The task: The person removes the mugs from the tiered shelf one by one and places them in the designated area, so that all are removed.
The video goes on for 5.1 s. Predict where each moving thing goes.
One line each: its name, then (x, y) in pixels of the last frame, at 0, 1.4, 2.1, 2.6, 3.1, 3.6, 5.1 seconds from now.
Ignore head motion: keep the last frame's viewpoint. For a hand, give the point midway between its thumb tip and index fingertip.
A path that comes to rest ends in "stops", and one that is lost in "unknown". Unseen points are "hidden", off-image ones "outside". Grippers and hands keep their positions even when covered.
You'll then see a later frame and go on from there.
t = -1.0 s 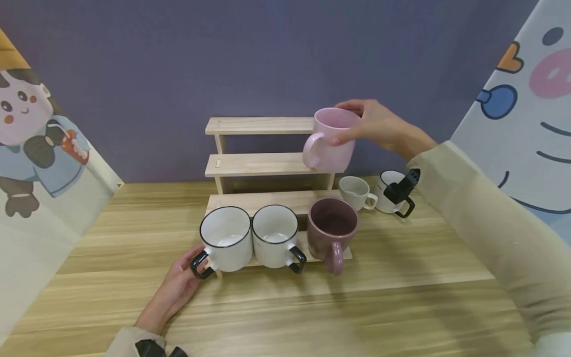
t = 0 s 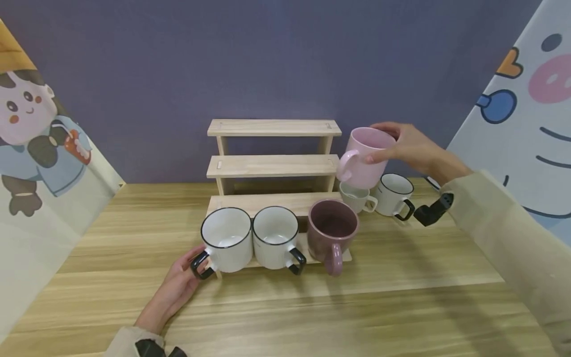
pink mug: (368, 158) (374, 190) (371, 206) (367, 215) (367, 218) (367, 218) (366, 203)
right hand: (370, 143) (378, 180) (373, 199) (370, 208) (369, 212) (369, 213) (359, 203)

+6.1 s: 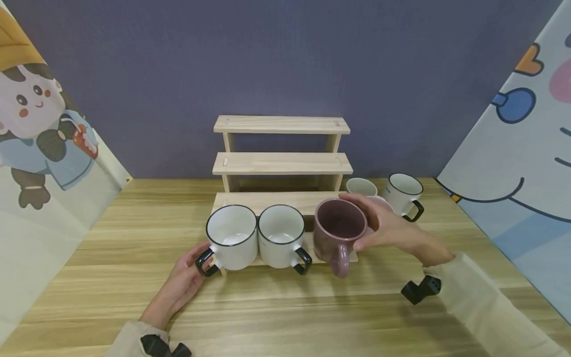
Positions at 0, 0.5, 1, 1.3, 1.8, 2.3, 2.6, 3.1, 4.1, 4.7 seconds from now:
dark mauve mug: (339, 232) (340, 231) (343, 232) (350, 234) (376, 234) (402, 236) (415, 235) (427, 233) (421, 226) (423, 221)
right hand: (349, 221) (342, 222) (345, 223) (355, 224) (382, 224) (409, 225) (422, 225) (436, 222) (428, 217) (431, 212)

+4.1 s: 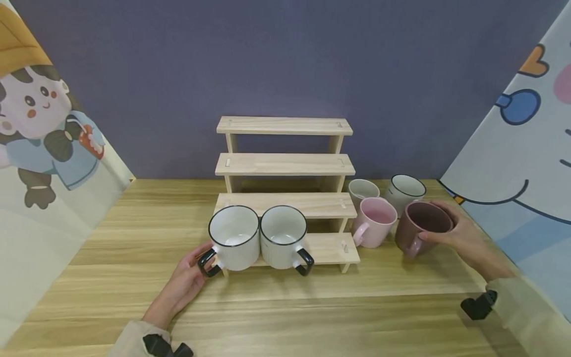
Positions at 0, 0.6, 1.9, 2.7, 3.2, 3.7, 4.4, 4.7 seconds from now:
right hand: (431, 219) (434, 214) (418, 211) (374, 219) (342, 219) (311, 223) (288, 228) (284, 226)

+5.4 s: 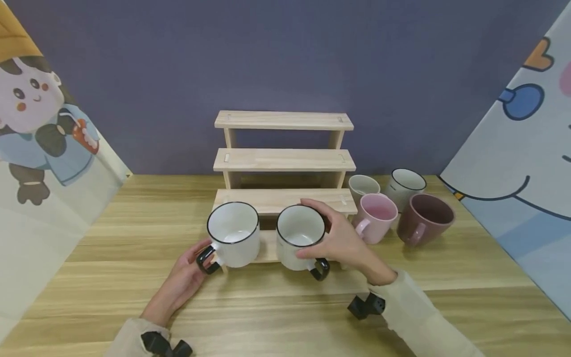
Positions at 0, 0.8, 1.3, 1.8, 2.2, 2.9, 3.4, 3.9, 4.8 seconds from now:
large white mug with black rim and handle: (300, 237) (341, 241) (370, 246) (397, 250) (416, 256) (444, 265) (456, 267) stops
right hand: (300, 227) (344, 230) (376, 233) (405, 236) (427, 242) (455, 252) (468, 252) (468, 253) (466, 257)

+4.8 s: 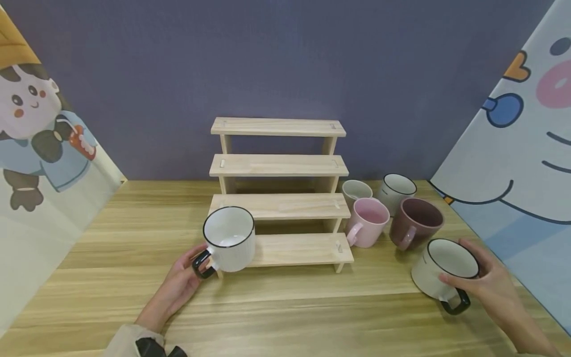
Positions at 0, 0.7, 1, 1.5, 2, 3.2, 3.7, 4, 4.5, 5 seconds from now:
right hand: (455, 258) (460, 256) (461, 247) (434, 236) (393, 229) (305, 225) (276, 222) (261, 223) (242, 225) (236, 227)

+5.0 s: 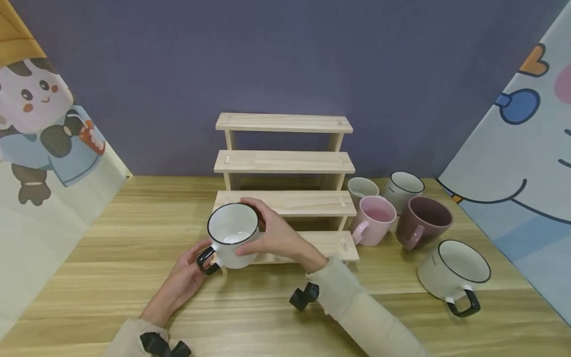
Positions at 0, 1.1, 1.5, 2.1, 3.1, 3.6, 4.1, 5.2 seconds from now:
large white mug with black rim and handle: (234, 236) (238, 237) (260, 239) (310, 237) (381, 245) (394, 252) (394, 259) hidden
right hand: (240, 224) (241, 227) (264, 227) (316, 227) (391, 236) (404, 242) (404, 250) unknown

